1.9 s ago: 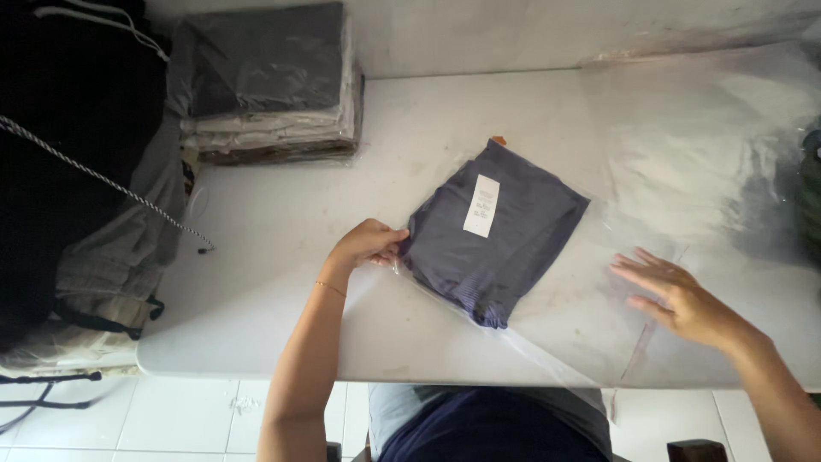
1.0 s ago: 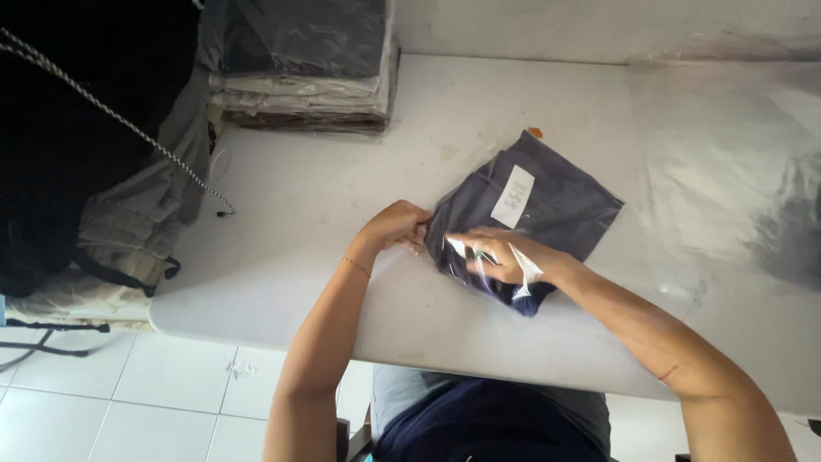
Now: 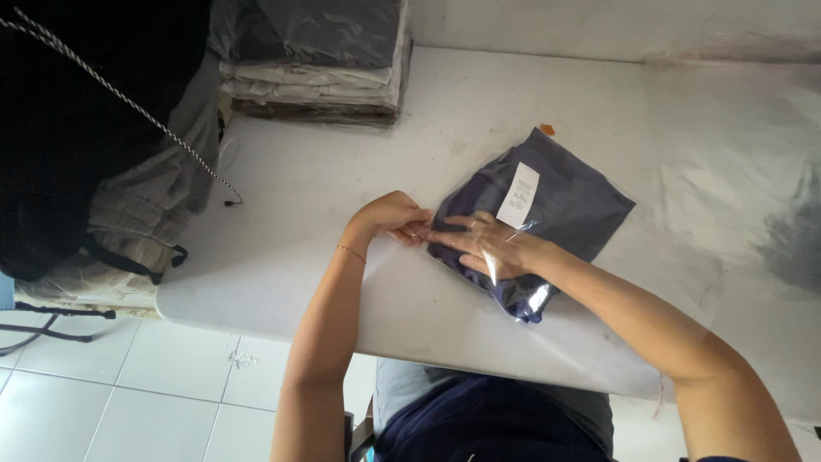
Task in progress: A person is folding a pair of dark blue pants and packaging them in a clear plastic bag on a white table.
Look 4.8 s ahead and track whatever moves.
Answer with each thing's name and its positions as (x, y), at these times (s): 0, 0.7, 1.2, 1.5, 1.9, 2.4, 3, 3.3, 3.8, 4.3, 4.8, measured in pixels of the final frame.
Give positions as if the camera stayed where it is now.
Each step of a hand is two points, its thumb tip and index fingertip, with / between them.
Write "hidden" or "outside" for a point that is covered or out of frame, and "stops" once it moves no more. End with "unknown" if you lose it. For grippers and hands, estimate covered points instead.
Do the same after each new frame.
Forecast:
folded dark blue pants: (531, 225) (531, 227) (525, 229) (524, 228) (520, 229) (520, 225) (520, 223) (520, 226) (513, 225) (512, 231) (504, 230)
clear plastic bag: (562, 252) (563, 254) (556, 255) (556, 254) (553, 256) (554, 254) (554, 255) (554, 259) (554, 257) (551, 258) (545, 255)
left hand: (435, 223)/(429, 234) (432, 218)/(426, 230) (434, 223)/(422, 245) (431, 216)/(416, 240) (419, 234)/(415, 238) (420, 238)/(417, 233) (426, 237)/(424, 219) (435, 238)/(426, 216) (434, 235)/(428, 211) (439, 239)/(426, 230) (455, 203)/(439, 204)
right hand: (466, 266)/(431, 246) (461, 275)/(451, 265) (461, 274)/(437, 254) (456, 276)/(427, 250) (455, 264)/(436, 235) (488, 274)/(468, 239) (524, 260)/(512, 227) (533, 219)/(540, 186) (522, 207)/(505, 179) (514, 206)/(506, 167) (483, 207)/(485, 170)

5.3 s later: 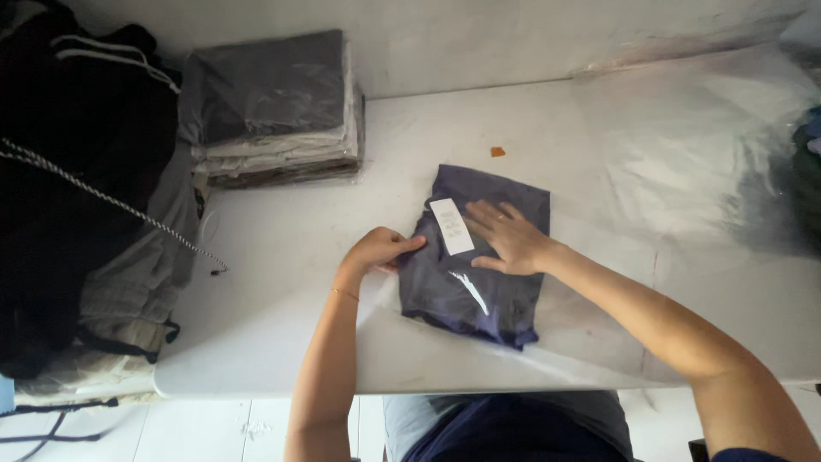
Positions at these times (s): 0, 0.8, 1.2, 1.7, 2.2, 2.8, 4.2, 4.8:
folded dark blue pants: (477, 257) (480, 250) (482, 258) (491, 314) (489, 307) stops
clear plastic bag: (516, 269) (518, 268) (517, 279) (536, 329) (532, 329) (530, 329) (532, 324) (531, 322)
left hand: (426, 247)/(410, 255) (426, 252)/(419, 255) (427, 229)/(437, 234) (471, 213)/(480, 209) (585, 374)/(582, 310) (624, 313)/(619, 303) (585, 308)/(574, 297) (579, 307)/(565, 297)
right hand: (473, 268)/(464, 228) (524, 334)/(486, 277) (526, 335)/(487, 283) (544, 271)/(526, 270) (584, 297)/(601, 302) (565, 287)/(564, 272) (460, 262)/(452, 230) (464, 253)/(466, 233)

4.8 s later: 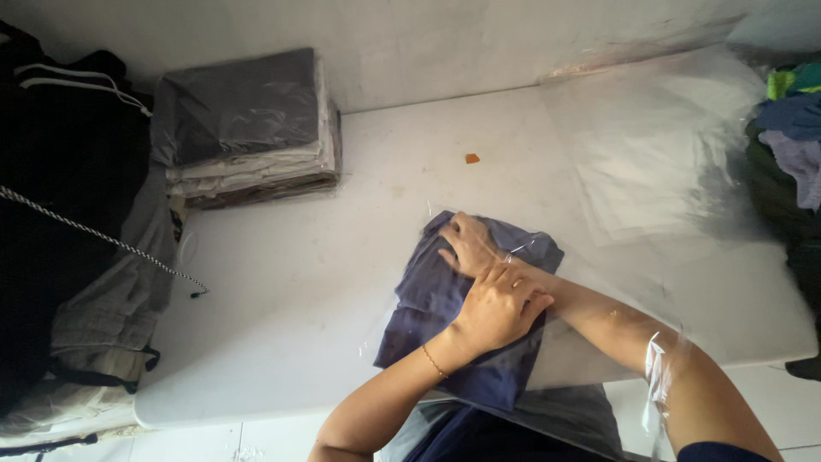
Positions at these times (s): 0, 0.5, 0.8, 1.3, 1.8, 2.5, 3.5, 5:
folded dark blue pants: (467, 308) (468, 308) (468, 310) (469, 309) (469, 308) (476, 308) (473, 302) (453, 290)
left hand: (549, 306)/(536, 297) (551, 309)/(537, 303) (552, 306)/(537, 301) (548, 305)/(536, 299) (550, 306)/(535, 302) (446, 232)/(433, 231) (451, 207)/(435, 215) (551, 356)/(544, 305)
right hand: (441, 260)/(442, 240) (443, 262)/(436, 238) (441, 258)/(437, 242) (442, 256)/(435, 231) (437, 262)/(429, 227) (447, 273)/(446, 246) (498, 279)/(507, 238) (519, 357)/(498, 340)

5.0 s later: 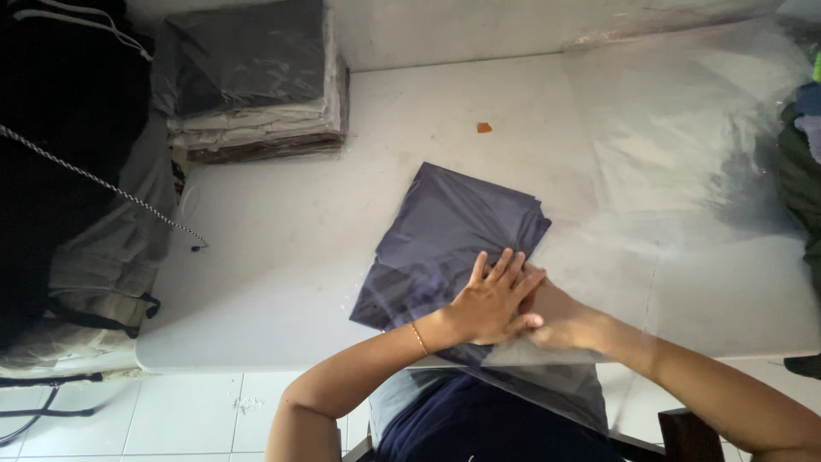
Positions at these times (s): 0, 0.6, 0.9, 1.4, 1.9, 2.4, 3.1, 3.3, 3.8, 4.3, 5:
folded dark blue pants: (452, 261) (446, 249) (441, 248) (444, 250) (443, 249) (437, 246) (435, 248) (433, 253) (477, 220) (473, 204) (482, 233)
clear plastic bag: (498, 285) (490, 276) (484, 275) (486, 277) (486, 276) (482, 274) (481, 272) (480, 273) (516, 240) (506, 210) (537, 247)
left hand: (543, 332)/(542, 281) (415, 222)/(383, 207) (394, 242)/(378, 231) (393, 249)/(375, 212) (464, 270)/(456, 229) (464, 266)/(457, 222) (392, 233)/(372, 232) (395, 236)/(370, 229) (429, 209)/(414, 200) (373, 196)/(410, 207) (516, 261)/(517, 221)
right hand: (512, 331)/(493, 314) (482, 328)/(461, 291) (482, 326)/(461, 290) (485, 321)/(459, 285) (499, 296)/(492, 250) (487, 321)/(467, 282) (553, 202)/(559, 194) (498, 209)/(520, 204) (531, 177)/(548, 159) (482, 274)/(477, 264) (628, 228)/(676, 207)

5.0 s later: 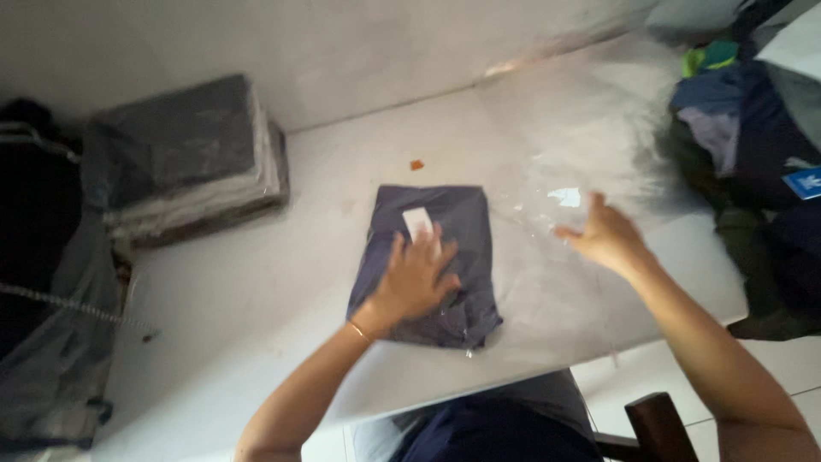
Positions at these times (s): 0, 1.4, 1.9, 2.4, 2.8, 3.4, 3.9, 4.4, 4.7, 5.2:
folded dark blue pants: (426, 267) (386, 283) (384, 286) (383, 285) (388, 286) (438, 340) (457, 343) (458, 323) (455, 319) (454, 311)
clear plastic bag: (481, 269) (427, 273) (421, 275) (421, 274) (425, 275) (432, 306) (444, 312) (448, 292) (446, 288) (445, 283)
left hand: (462, 287)/(456, 249) (427, 225)/(421, 205) (434, 234)/(423, 211) (434, 232)/(421, 210) (435, 234)/(419, 212) (347, 263)/(315, 257) (357, 303)/(348, 294) (367, 277)/(357, 267) (364, 266)/(358, 249) (359, 239)/(351, 219)
right hand: (558, 236)/(596, 208) (433, 219)/(441, 191) (431, 223)/(447, 199) (431, 217)/(453, 192) (437, 210)/(450, 187) (500, 295)/(509, 300) (468, 246)/(482, 236) (484, 234)/(489, 225) (493, 227)/(490, 215) (497, 203)/(494, 193)

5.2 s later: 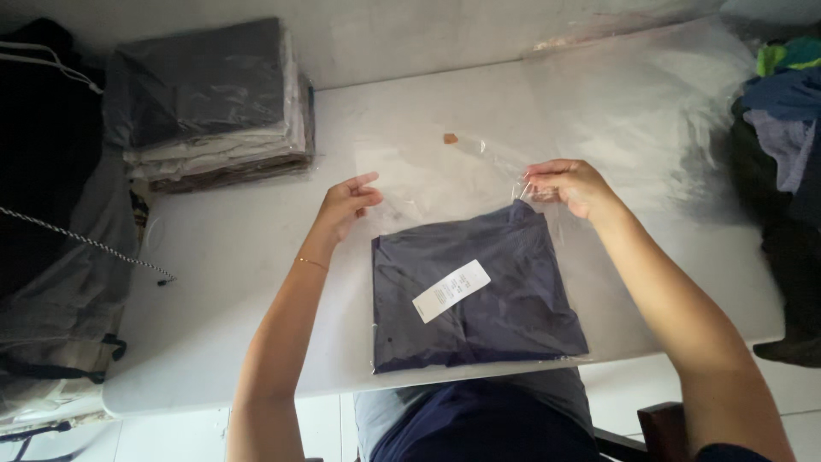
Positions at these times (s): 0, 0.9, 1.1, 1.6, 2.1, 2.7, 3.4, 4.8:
folded dark blue pants: (472, 293) (475, 296) (475, 296) (475, 297) (475, 291) (466, 247) (458, 243) (456, 245)
clear plastic bag: (467, 263) (475, 291) (478, 292) (478, 293) (477, 289) (470, 250) (462, 244) (460, 246)
left hand: (384, 208)/(377, 185) (373, 279)/(378, 283) (376, 297)/(384, 302) (379, 296)/(401, 288) (373, 302)/(395, 291) (376, 240)/(353, 225) (452, 250)/(438, 217) (425, 297)/(426, 264)
right hand: (534, 187)/(531, 176) (568, 250)/(568, 246) (572, 259)/(571, 262) (567, 268)/(560, 262) (563, 275)/(548, 270) (552, 230)/(569, 216) (480, 243)/(482, 211) (525, 281)/(513, 250)

